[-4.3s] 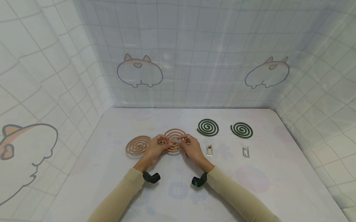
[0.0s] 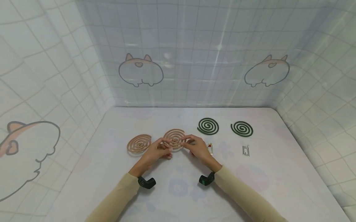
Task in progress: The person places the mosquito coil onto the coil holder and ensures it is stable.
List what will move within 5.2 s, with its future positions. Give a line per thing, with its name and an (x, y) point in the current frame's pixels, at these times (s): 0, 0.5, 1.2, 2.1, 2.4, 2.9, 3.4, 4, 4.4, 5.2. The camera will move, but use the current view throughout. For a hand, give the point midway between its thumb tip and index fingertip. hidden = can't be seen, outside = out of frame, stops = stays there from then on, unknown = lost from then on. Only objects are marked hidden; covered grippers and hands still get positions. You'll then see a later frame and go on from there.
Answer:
left hand: (167, 147) (172, 150) (183, 144) (191, 130) (192, 127) (195, 124) (197, 122) (198, 121) (198, 122) (199, 124)
right hand: (177, 142) (181, 142) (191, 138) (205, 134) (208, 132) (213, 130) (214, 128) (214, 124) stops

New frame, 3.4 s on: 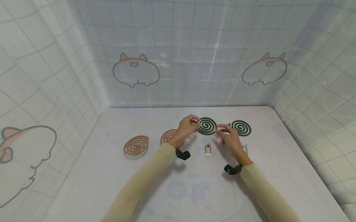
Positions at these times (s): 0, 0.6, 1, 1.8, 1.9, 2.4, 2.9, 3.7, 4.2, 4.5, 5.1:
green mosquito coil: (206, 126) (206, 126) (206, 124) (206, 123) (207, 123) (207, 122) (207, 122) (207, 124) (208, 126) (209, 128) (210, 132)
left hand: (195, 123) (196, 122) (196, 122) (197, 125) (196, 124) (196, 122) (198, 121) (200, 124) (200, 126) (201, 127) (202, 133)

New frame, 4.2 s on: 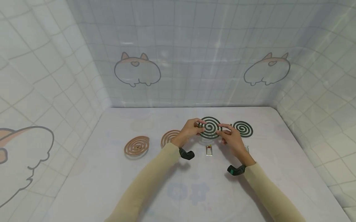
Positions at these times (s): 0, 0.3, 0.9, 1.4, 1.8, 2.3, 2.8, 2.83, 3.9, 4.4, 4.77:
green mosquito coil: (210, 128) (210, 129) (212, 134) (212, 138) (212, 142) (212, 145) stops
left hand: (202, 127) (202, 129) (203, 134) (204, 139) (204, 143) (203, 145) stops
right hand: (213, 129) (214, 130) (216, 135) (216, 139) (217, 143) (216, 145) (215, 147) (215, 147) (212, 146) stops

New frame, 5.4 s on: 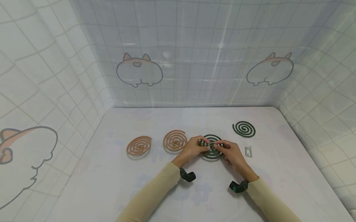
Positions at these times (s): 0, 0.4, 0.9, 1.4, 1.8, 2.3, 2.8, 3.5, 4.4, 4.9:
left hand: (206, 147) (206, 146) (206, 146) (206, 146) (205, 146) (204, 147) (203, 144) (204, 132) (224, 126) (228, 127)
right hand: (210, 146) (209, 146) (209, 146) (210, 146) (210, 146) (212, 146) (216, 145) (224, 141) (240, 130) (247, 129)

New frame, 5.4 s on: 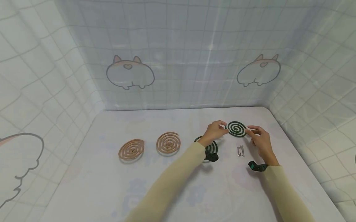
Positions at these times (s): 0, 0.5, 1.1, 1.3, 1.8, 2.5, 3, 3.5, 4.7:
green mosquito coil: (236, 129) (236, 129) (235, 129) (235, 129) (236, 129) (236, 127) (238, 129) (240, 131) (243, 140)
left hand: (224, 128) (225, 128) (225, 129) (225, 129) (225, 128) (225, 127) (227, 129) (230, 131) (236, 140)
right hand: (244, 128) (244, 128) (241, 131) (241, 130) (242, 129) (242, 128) (242, 130) (244, 134) (245, 142)

